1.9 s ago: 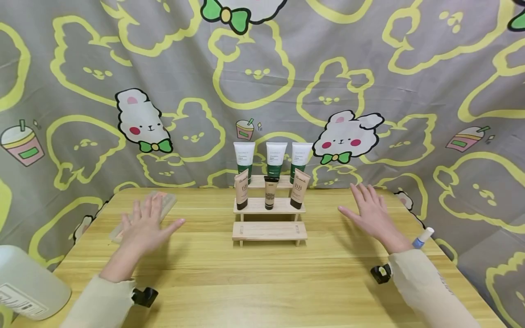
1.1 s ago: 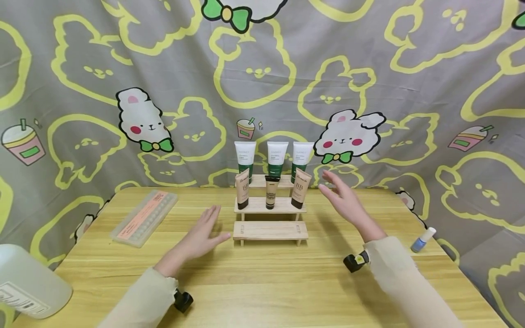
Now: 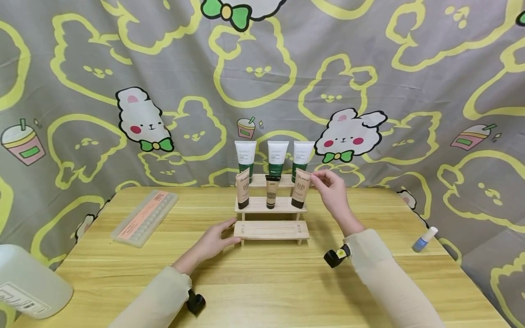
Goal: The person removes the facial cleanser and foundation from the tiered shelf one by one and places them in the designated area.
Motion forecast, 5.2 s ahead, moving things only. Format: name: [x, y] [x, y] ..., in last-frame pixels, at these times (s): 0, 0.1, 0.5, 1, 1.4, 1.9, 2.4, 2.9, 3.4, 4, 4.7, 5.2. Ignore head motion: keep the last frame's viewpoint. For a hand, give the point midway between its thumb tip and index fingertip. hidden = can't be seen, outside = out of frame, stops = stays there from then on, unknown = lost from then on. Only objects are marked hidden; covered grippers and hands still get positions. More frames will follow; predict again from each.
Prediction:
beige BB cream tube with black cap: [300, 189] [301, 189] [301, 191] [315, 199] [326, 214] [329, 230] [328, 234] stops
right hand: [312, 176] [312, 177] [313, 176] [328, 181] [337, 194] [333, 210] [331, 217] [330, 219] [330, 220] [332, 220] [332, 198] [304, 189]

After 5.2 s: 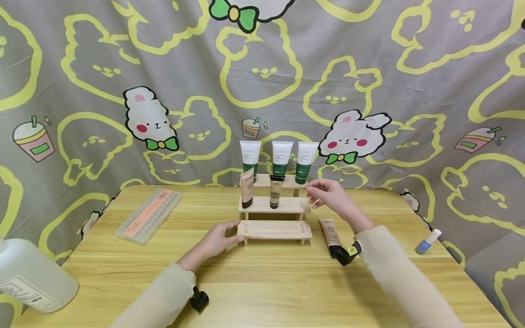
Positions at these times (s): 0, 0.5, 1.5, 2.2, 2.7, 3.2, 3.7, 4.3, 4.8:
slim tan foundation tube with black ends: [276, 192] [276, 192] [276, 192] [299, 195] [338, 202] [359, 224] [356, 235] stops
right hand: [308, 190] [288, 179] [284, 178] [308, 180] [350, 188] [367, 207] [359, 219] [354, 221] [355, 222]

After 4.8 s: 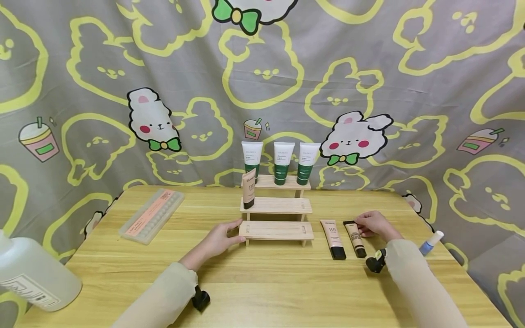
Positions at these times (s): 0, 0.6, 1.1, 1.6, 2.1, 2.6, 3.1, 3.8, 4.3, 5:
beige BB cream tube with black cap: [249, 190] [249, 190] [249, 190] [249, 190] [249, 190] [249, 190] [249, 189] [249, 190] [261, 191] [308, 196]
right hand: [357, 223] [356, 224] [357, 224] [352, 200] [311, 181] [267, 173] [254, 171] [255, 173] [268, 172] [319, 177]

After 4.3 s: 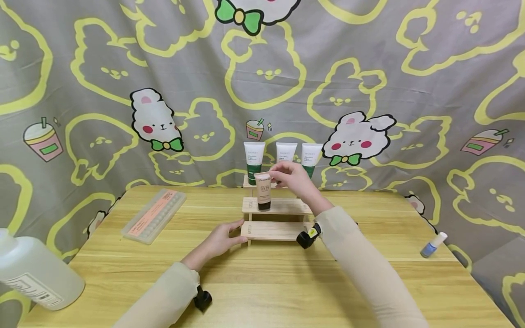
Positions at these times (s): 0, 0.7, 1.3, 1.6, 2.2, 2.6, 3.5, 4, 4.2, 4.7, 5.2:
beige BB cream tube with black cap: [263, 191] [311, 197] [355, 210] [373, 219] [381, 237] stops
right hand: [270, 172] [321, 177] [366, 191] [381, 198] [385, 219] [381, 223] [383, 224] unknown

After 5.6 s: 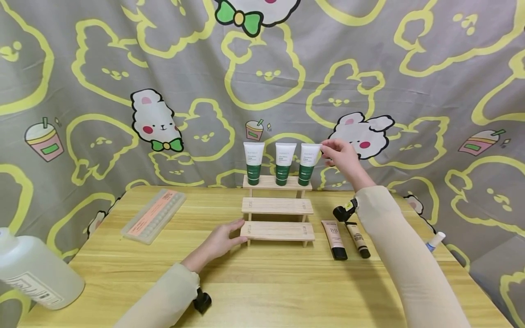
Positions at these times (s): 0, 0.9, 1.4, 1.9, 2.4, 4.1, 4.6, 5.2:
white and green facial cleanser tube: [308, 164] [310, 165] [319, 181] [337, 229] [344, 278] [353, 301] stops
right hand: [322, 146] [324, 148] [334, 161] [349, 205] [350, 248] [357, 277] [357, 279] [356, 256]

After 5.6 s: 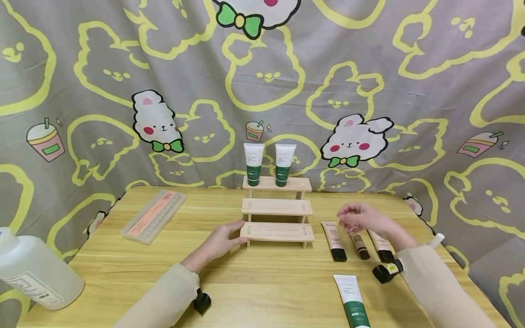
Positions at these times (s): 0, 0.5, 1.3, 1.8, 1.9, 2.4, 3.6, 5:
white and green facial cleanser tube: [283, 165] [283, 165] [283, 165] [284, 165] [283, 165] [290, 174] [354, 253] [386, 303]
right hand: [341, 219] [313, 169] [295, 146] [294, 147] [294, 148] [301, 155] [364, 225] [388, 281]

